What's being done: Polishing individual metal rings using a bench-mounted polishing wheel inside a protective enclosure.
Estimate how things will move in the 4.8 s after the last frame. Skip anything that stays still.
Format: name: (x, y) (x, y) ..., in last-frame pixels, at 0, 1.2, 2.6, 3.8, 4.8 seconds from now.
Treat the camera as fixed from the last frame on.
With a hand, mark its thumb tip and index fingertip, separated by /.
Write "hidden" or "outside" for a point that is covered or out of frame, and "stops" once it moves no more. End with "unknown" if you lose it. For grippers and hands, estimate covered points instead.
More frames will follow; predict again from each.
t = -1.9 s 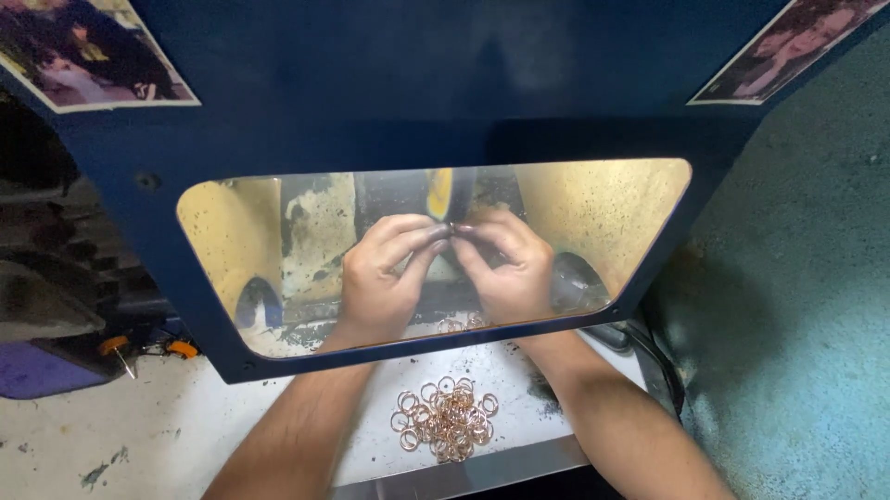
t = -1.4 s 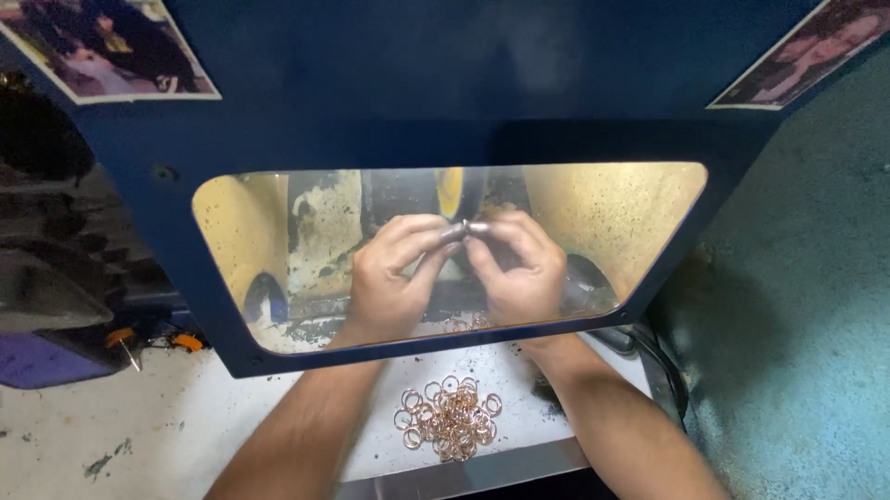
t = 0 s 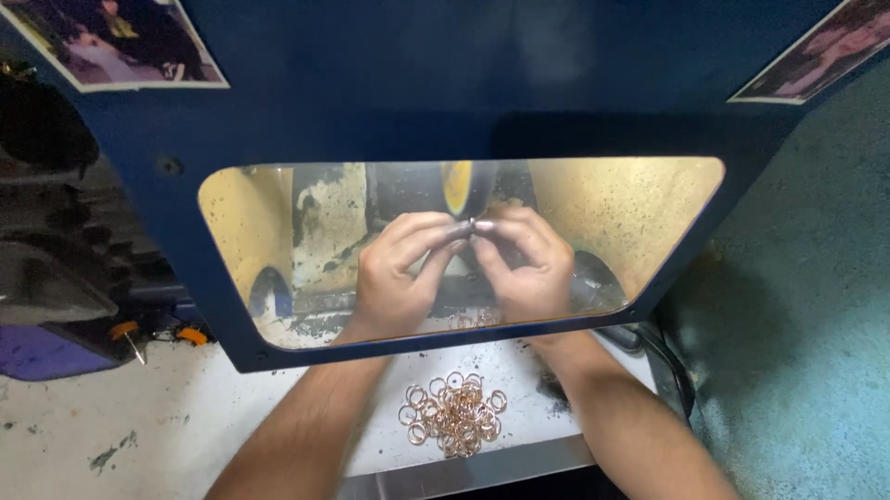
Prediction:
left hand: (461, 235)/(468, 232) (459, 234)/(465, 230) (458, 234)/(465, 227) (455, 231)/(461, 227) (429, 216)/(431, 210)
right hand: (475, 232)/(472, 225) (473, 230)/(472, 222) (473, 227)/(471, 223) (471, 227)/(472, 222) (502, 325)/(496, 319)

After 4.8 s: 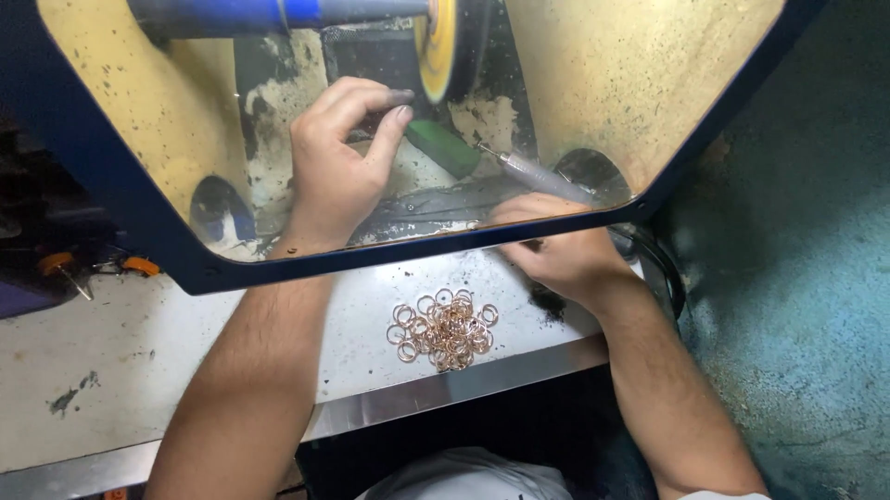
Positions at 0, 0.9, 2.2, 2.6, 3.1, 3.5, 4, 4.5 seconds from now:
rose-gold metal ring: hidden (464, 263) (489, 256) (484, 255) hidden hidden hidden hidden
rose-gold metal ring: (488, 314) (488, 314) (488, 314) (488, 314) (488, 314) (488, 314) (507, 297) (461, 171)
left hand: (406, 108)/(408, 99) (406, 113)/(414, 108) (408, 116)/(413, 110) (408, 115)/(413, 108) (410, 117)/(416, 110) (408, 117)/(413, 111) (409, 119)/(414, 111) (431, 145)/(423, 124)
right hand: (494, 237)/(487, 230) (470, 266)/(477, 261) (493, 261)/(496, 259) (495, 270)/(503, 253) (477, 242)/(490, 239) (499, 307)/(496, 285) (519, 306)/(506, 292) (458, 179)/(466, 157)

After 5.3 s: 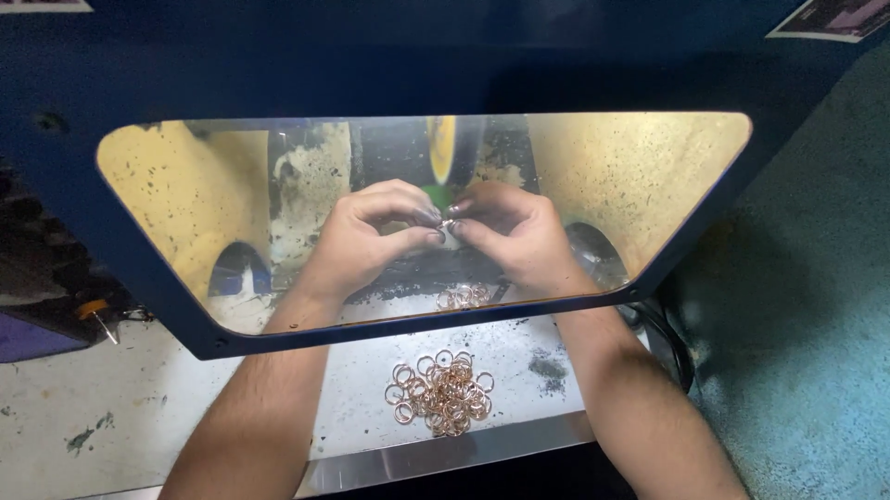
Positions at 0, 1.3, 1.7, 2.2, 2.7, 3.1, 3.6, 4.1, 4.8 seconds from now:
rose-gold metal ring: (446, 225) (444, 189) (442, 188) (452, 202) (442, 190) (445, 192) (459, 222) (451, 206) (443, 210)
left hand: (445, 236)/(441, 218) (438, 186)/(437, 180) (438, 187)/(439, 184) (444, 200)/(448, 195) (435, 186)/(438, 183) (438, 188)/(442, 188) (453, 227)/(451, 219) (441, 215)/(438, 194) (438, 212)/(439, 196)
right hand: (454, 225)/(451, 208) (446, 194)/(443, 199) (442, 191)/(441, 198) (440, 210)/(447, 200) (440, 197)/(439, 196) (443, 202)/(443, 200) (462, 228)/(455, 219) (457, 210)/(456, 204) (447, 212)/(450, 206)

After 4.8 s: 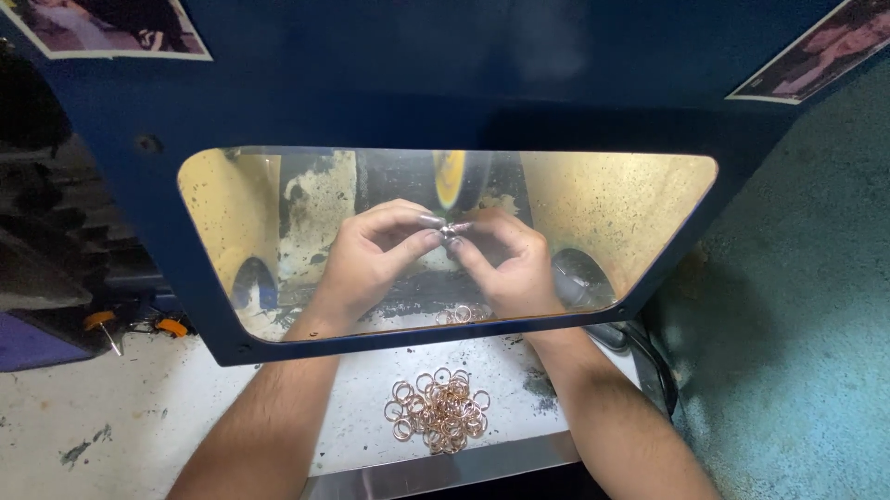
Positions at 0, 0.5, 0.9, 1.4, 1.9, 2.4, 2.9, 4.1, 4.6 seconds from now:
rose-gold metal ring: (448, 231) (452, 218) (441, 207) (445, 213) (441, 210) (452, 231) (424, 215) (416, 206) (445, 218)
green polishing compound bar: hidden hidden hidden hidden hidden hidden (450, 232) (478, 221) (449, 244)
left hand: (443, 232)/(444, 218) (445, 221)/(447, 211) (439, 212)/(441, 206) (444, 214)/(447, 209) (440, 214)/(443, 210) (447, 240)/(446, 229) (426, 226)/(421, 215) (414, 213)/(410, 204) (443, 223)/(442, 218)
right hand: (452, 232)/(454, 227) (445, 226)/(444, 224) (443, 214)/(439, 215) (444, 219)/(442, 219) (435, 223)/(436, 222) (447, 249)/(447, 239) (441, 249)/(449, 227) (451, 220)/(467, 206) (443, 219)/(443, 214)

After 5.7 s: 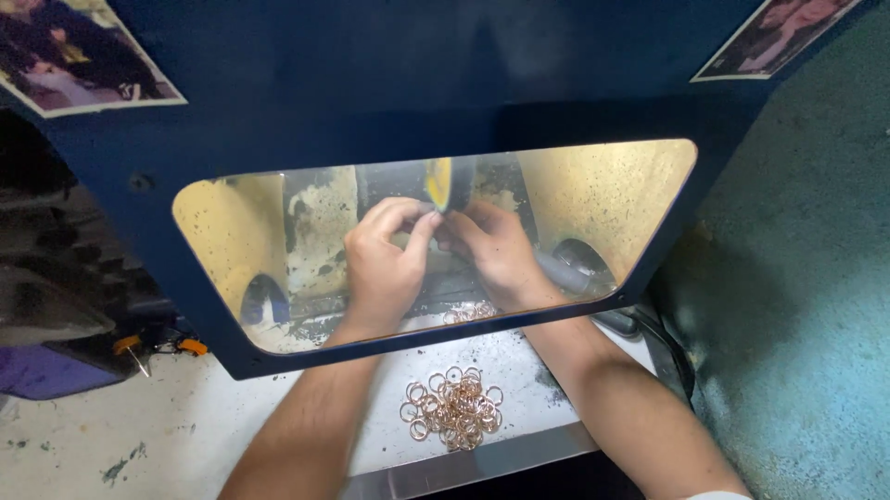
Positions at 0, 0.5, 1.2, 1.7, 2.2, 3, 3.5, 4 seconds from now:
rose-gold metal ring: (441, 214) (445, 212) (454, 224) (445, 215) (453, 232) (440, 217) (448, 215) (453, 222)
left hand: (436, 213)/(436, 215) (438, 209)/(438, 213) (446, 222)/(450, 220) (435, 207)/(439, 203) (443, 231)/(444, 223) (441, 224)/(435, 217) stops
right hand: (440, 205)/(432, 210) (444, 206)/(438, 212) (463, 225)/(462, 216) (443, 215)/(445, 216) (455, 232)/(455, 228) (443, 219)/(445, 213) (455, 212)/(446, 217) (446, 226)/(445, 221)

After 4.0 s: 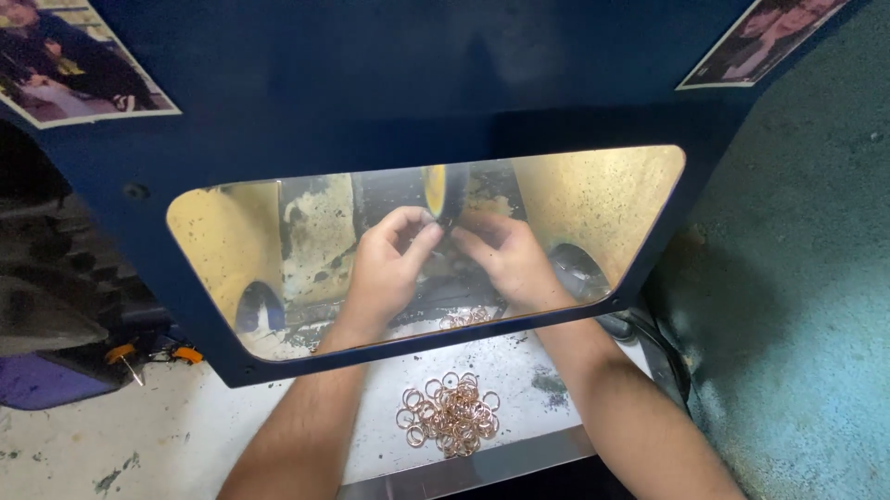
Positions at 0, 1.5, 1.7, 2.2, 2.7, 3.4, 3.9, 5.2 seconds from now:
left hand: (439, 228)/(441, 224) (440, 231)/(435, 227) (438, 233)/(437, 229) (440, 236)/(431, 219) (438, 229)/(439, 227) (444, 245)/(441, 239) stops
right hand: (439, 232)/(439, 227) (444, 219)/(437, 218) (455, 226)/(453, 221) (450, 230)/(451, 225) (437, 217)/(432, 220) (449, 240)/(449, 236) (447, 237)/(455, 219) (443, 223)/(440, 220)

